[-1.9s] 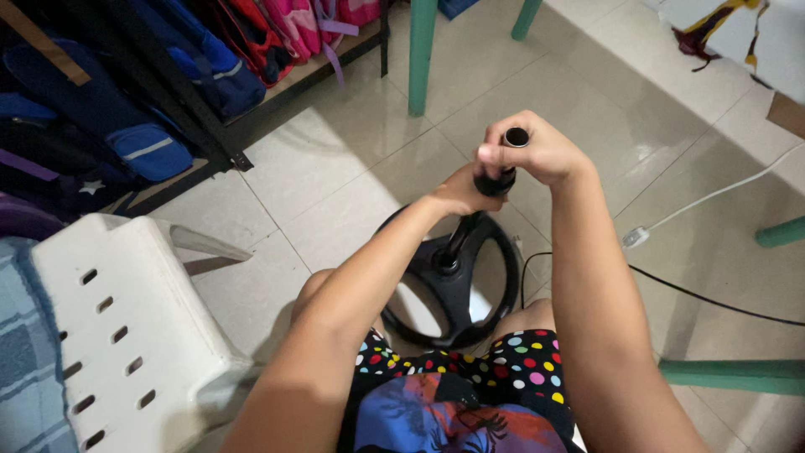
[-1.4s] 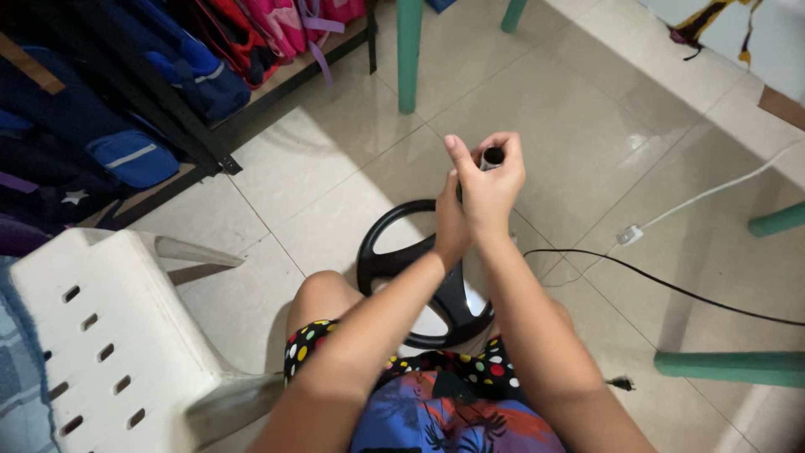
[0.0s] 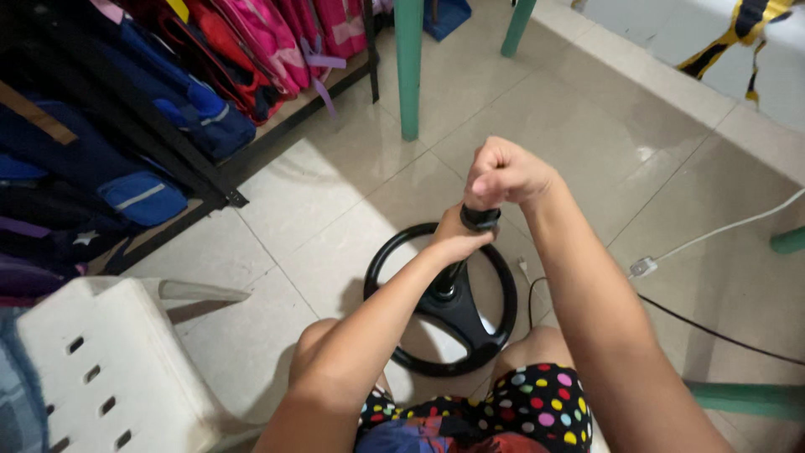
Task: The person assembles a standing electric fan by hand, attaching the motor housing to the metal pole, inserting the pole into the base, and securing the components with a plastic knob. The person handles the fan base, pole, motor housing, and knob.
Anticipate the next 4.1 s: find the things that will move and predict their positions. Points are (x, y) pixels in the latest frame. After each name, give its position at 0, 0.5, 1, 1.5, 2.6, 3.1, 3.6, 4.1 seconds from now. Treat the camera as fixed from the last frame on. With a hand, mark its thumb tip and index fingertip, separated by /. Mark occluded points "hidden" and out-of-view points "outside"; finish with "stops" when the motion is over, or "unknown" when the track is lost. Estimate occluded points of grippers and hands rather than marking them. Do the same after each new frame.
black fan stand (round base with pole): (449, 271) (450, 266) (456, 265) (452, 267) (463, 256) (471, 266) (466, 271) (469, 272)
left hand: (496, 231)/(486, 214) (505, 209)/(492, 190) (502, 217)/(486, 198) (503, 210)/(490, 194) (507, 202)/(502, 181) (503, 206)/(507, 191) (505, 213)/(498, 190) (511, 211)/(510, 185)
right hand: (476, 180)/(503, 182) (481, 137)/(483, 162) (533, 130)/(487, 151) (525, 142)/(492, 135) (538, 90)/(510, 117) (542, 108)/(512, 138) (528, 135)/(513, 161) (564, 111)/(533, 156)

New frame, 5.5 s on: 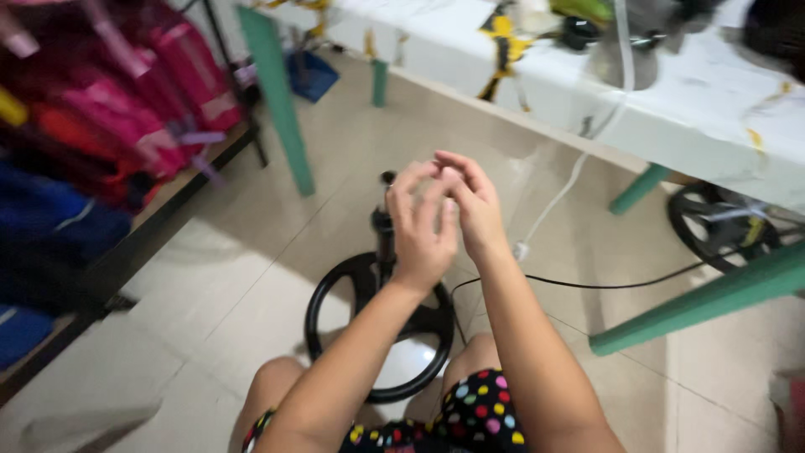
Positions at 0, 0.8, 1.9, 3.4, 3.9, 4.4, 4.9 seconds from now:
black fan motor housing: (774, 31) outside outside (420, 78) (415, 86) (397, 91) (389, 111)
left hand: (447, 204)/(445, 176) outside (773, 214)/(780, 139) (401, 173)/(386, 139) (403, 178)/(391, 150) (404, 189)/(387, 162) (417, 200)/(392, 164)
right hand: (451, 169)/(442, 154) outside outside (439, 117)/(421, 80) (440, 127)/(416, 85) (437, 143)/(418, 112) (423, 181)/(397, 159)

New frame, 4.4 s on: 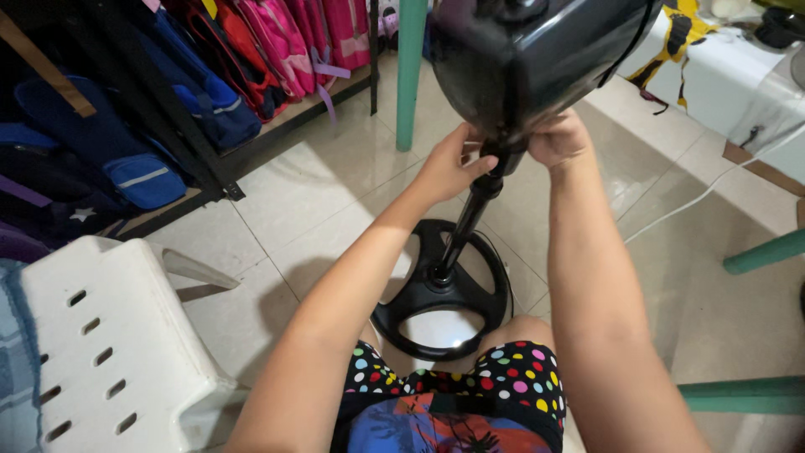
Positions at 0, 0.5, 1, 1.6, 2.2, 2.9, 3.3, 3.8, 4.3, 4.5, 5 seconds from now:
black fan motor housing: (528, 60) (519, 75) (523, 77) (532, 81) (512, 59) (513, 36) stops
small black screw knob: hidden hidden hidden hidden hidden hidden hidden (801, 62) outside outside (499, 190)
left hand: (497, 158)/(489, 130) (505, 173)/(492, 135) (516, 176)/(495, 136) (516, 185)/(501, 131) (495, 169)/(477, 138) (580, 227)/(552, 173) outside (785, 64)/outside outside (665, 184)/(686, 182) (481, 154)/(475, 137)
right hand: (540, 126)/(532, 93) (518, 155)/(497, 132) (474, 210)/(499, 175) (479, 208)/(494, 179) (481, 202)/(481, 174) (569, 174)/(572, 152) outside (790, 76)/outside outside (796, 125)/outside (490, 195)/(502, 188)

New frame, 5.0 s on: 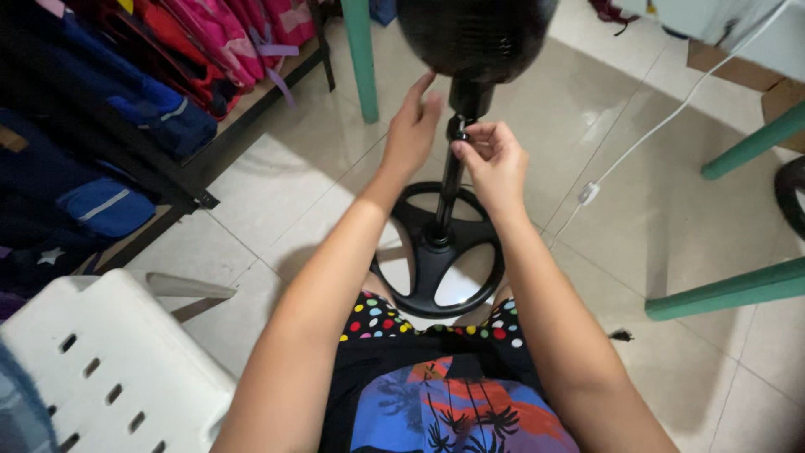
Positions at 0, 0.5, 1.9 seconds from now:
black fan motor housing: (475, 38) (526, 46) (569, 46)
small black screw knob: (465, 136) (467, 148) (486, 149)
left hand: (439, 100)/(430, 80) (479, 97)/(461, 73) (495, 118)/(470, 85)
right hand: (458, 143)/(469, 133) (457, 159)/(467, 146) (472, 158)/(486, 149)

